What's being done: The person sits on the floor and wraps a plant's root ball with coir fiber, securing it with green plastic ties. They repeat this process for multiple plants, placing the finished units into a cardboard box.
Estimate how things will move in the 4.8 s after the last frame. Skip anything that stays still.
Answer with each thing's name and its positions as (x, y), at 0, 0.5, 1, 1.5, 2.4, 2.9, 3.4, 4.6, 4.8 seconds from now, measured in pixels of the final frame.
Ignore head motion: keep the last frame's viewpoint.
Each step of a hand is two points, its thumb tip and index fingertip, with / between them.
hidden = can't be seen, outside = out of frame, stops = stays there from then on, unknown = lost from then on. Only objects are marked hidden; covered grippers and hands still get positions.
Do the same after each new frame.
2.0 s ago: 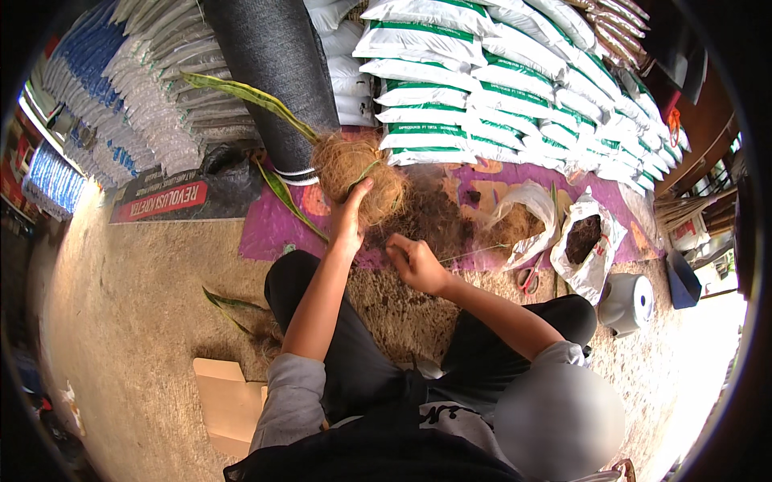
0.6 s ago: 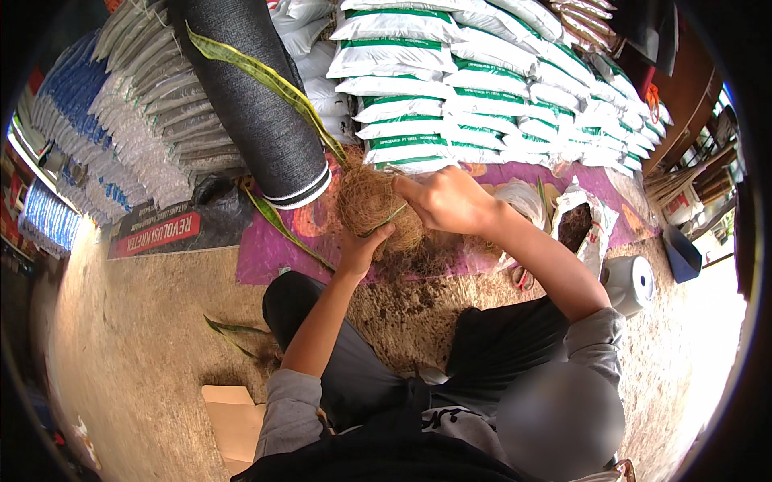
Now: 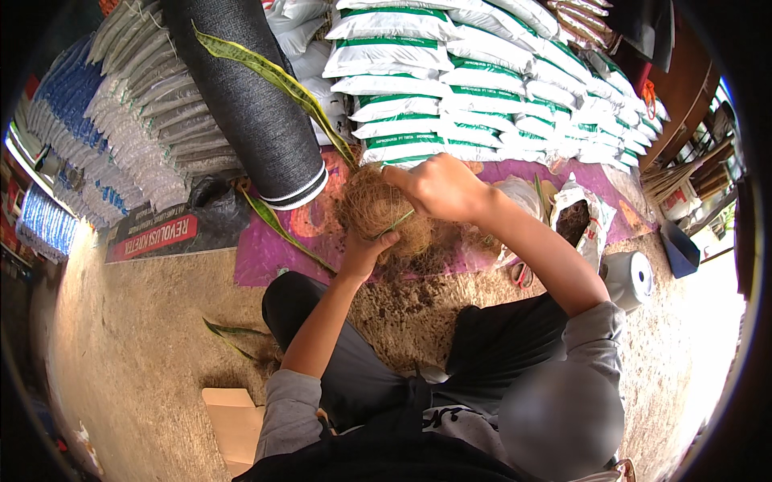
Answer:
snake plant with coir-wrapped root ball: (379, 207) (383, 208) (383, 213) (346, 194) (371, 200) (383, 212) (392, 219) (335, 199) (335, 200)
left hand: (394, 230)/(380, 201) (395, 236)/(382, 202) (376, 241)/(379, 215) (339, 203)/(347, 195) (388, 226)/(369, 198) (401, 240)/(381, 202) (394, 259)/(386, 213) (335, 211)/(335, 201) (337, 213)/(332, 198)
right hand: (417, 191)/(386, 169) (421, 168)/(409, 157) (407, 187)/(399, 178) (386, 248)/(389, 256) (431, 219)/(405, 208) (428, 155)/(408, 141) (415, 158)/(412, 154) (423, 254)/(425, 253) (427, 249)/(425, 240)

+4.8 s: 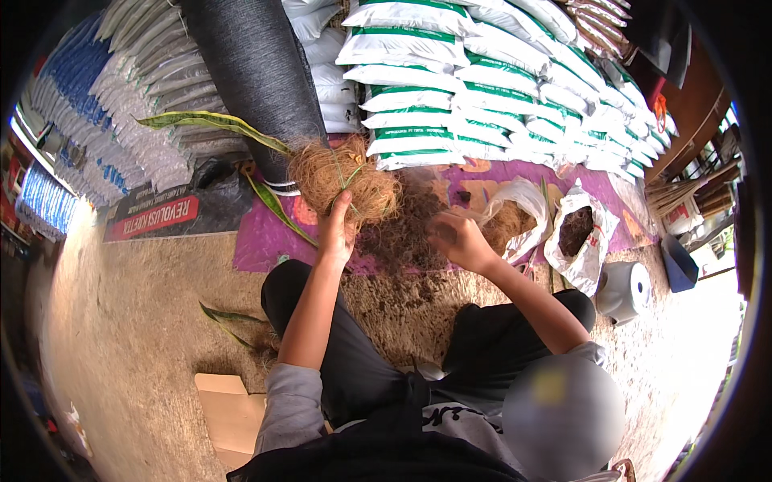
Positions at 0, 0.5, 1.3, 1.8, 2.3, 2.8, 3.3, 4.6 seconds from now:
snake plant with coir-wrapped root ball: (344, 182) (358, 180) (360, 184) (353, 183) (354, 183) (362, 185) (366, 184) (374, 190)
left hand: (346, 195)/(340, 181) (364, 195)/(354, 181) (356, 194)/(363, 181) (320, 190)/(355, 177) (328, 189)/(360, 180) (369, 197)/(360, 183) (380, 202)/(369, 187) (391, 208)/(380, 183)
right hand: (434, 238)/(432, 229) (437, 182)/(442, 174) (433, 180)/(434, 175) (410, 211)/(400, 204) (395, 225)/(394, 223) (387, 229)/(389, 234) (396, 222)/(386, 220) (394, 236)/(407, 164)

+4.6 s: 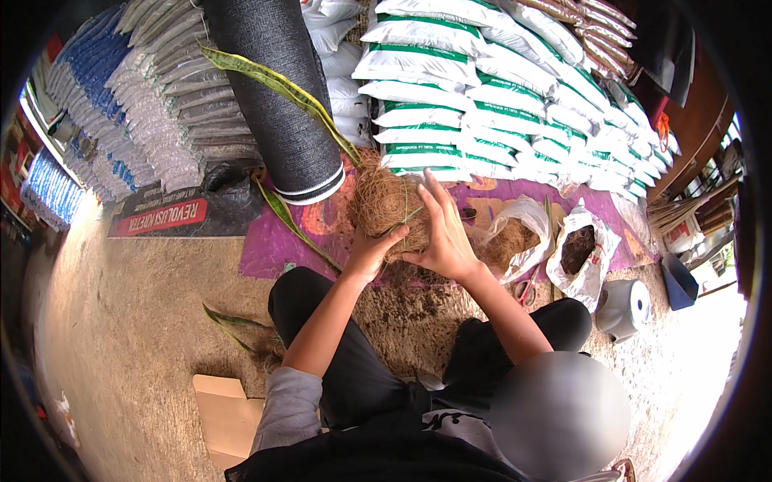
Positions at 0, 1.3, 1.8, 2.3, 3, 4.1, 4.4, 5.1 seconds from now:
snake plant with coir-wrapped root ball: (388, 208) (377, 234) (366, 272) (354, 280) hidden hidden hidden hidden
green plastic string: hidden (289, 270) (289, 270) (289, 270) (289, 270) (294, 279) (273, 322) (255, 282)
left hand: (404, 226)/(393, 202) (219, 270)/(214, 262) (248, 285)/(242, 280) (256, 348)/(263, 353) (319, 424)/(326, 430) (295, 349)/(294, 350) (291, 328)/(285, 328) (246, 291)/(242, 287)
right hand: (405, 254)/(422, 185) (373, 251)/(393, 236) (369, 296)/(389, 271) (368, 296)/(373, 263) (288, 320)/(287, 313) (296, 288)/(297, 279) (274, 312)/(279, 313) (260, 269)/(256, 262)

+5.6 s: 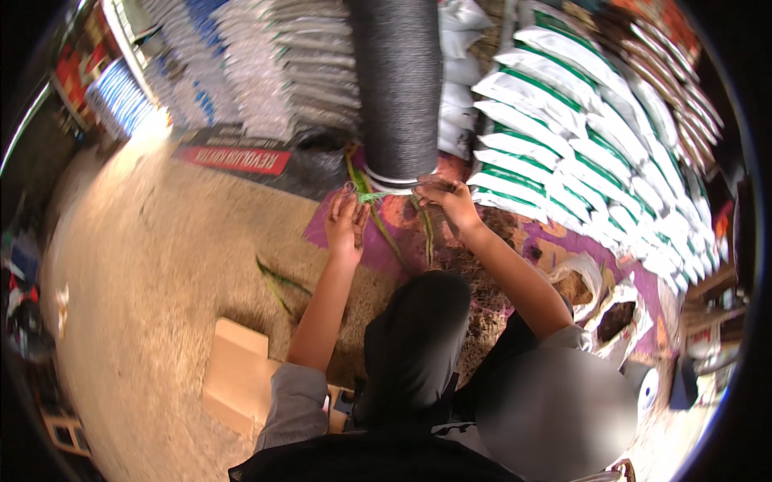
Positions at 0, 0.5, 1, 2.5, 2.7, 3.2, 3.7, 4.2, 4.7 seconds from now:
green plastic string: (372, 196) (527, 193) (518, 231) (517, 237) (522, 225) (484, 204) (469, 192) (453, 177) (435, 162)
left hand: (352, 198)/(345, 190) (519, 198)/(520, 164) (507, 224)/(509, 199) (519, 220)/(515, 216) (507, 206)/(512, 208) (467, 183)/(474, 185) (446, 170)/(453, 165) (419, 158)/(421, 152) (386, 149)/(389, 137)
right hand: (422, 190)/(419, 183) (553, 216)/(553, 207) (534, 226)/(530, 225) (527, 234)/(527, 229) (540, 225)/(538, 224) (575, 216)/(572, 216) (589, 217)/(590, 217) (619, 226)/(620, 224) (635, 243)/(636, 242)

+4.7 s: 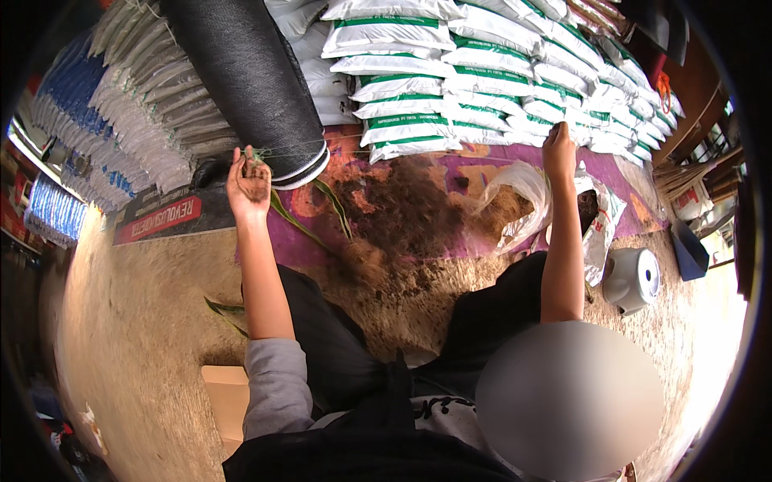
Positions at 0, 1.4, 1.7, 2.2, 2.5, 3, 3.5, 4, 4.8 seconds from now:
green plastic string: (271, 152) (344, 140) (287, 139) (265, 158) (251, 189) (283, 196) hidden hidden hidden
left hand: (236, 161)/(237, 148) (278, 155)/(279, 130) (216, 154)/(197, 165) (162, 179)/(152, 169) (121, 216)/(122, 218) (118, 218)/(120, 219) (173, 228)/(172, 225) (217, 225)/(217, 209) (228, 220)/(221, 204)
right hand: (552, 130)/(555, 129) (463, 118)/(458, 121) (508, 111)/(505, 109) (528, 117)/(520, 111) (546, 125)/(544, 122) (543, 107)/(540, 108) (620, 156)/(620, 155) (548, 102)/(547, 101) (520, 130)/(519, 126)

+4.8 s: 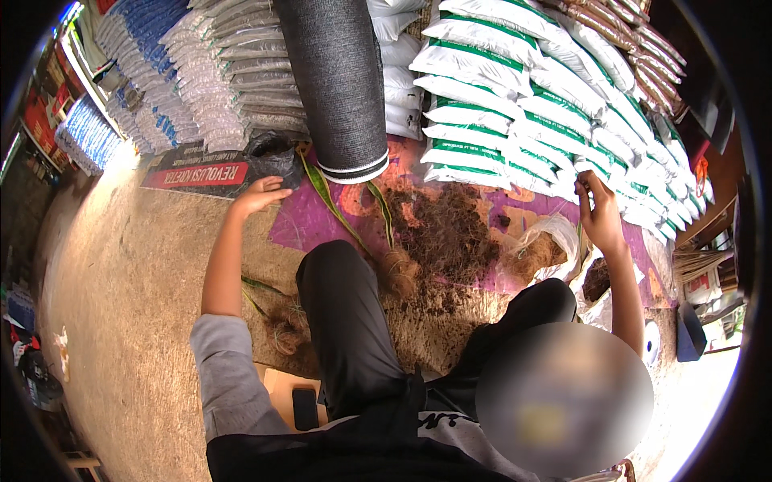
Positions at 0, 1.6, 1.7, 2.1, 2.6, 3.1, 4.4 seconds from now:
green plastic string: hidden (487, 239) (483, 238) (449, 223) (454, 187) (430, 242) (491, 261)
left hand: (284, 194)/(279, 177) (482, 197)/(489, 193) (481, 196)/(489, 199) (447, 188)/(453, 189) (340, 164)/(344, 164) (259, 202)/(262, 201) (412, 239)/(408, 240)
right hand: (583, 185)/(582, 181) (524, 140)/(515, 141) (528, 143)/(517, 142) (461, 210)/(439, 223) (538, 210)/(536, 211) (602, 269)/(605, 267) (589, 217)/(589, 214)

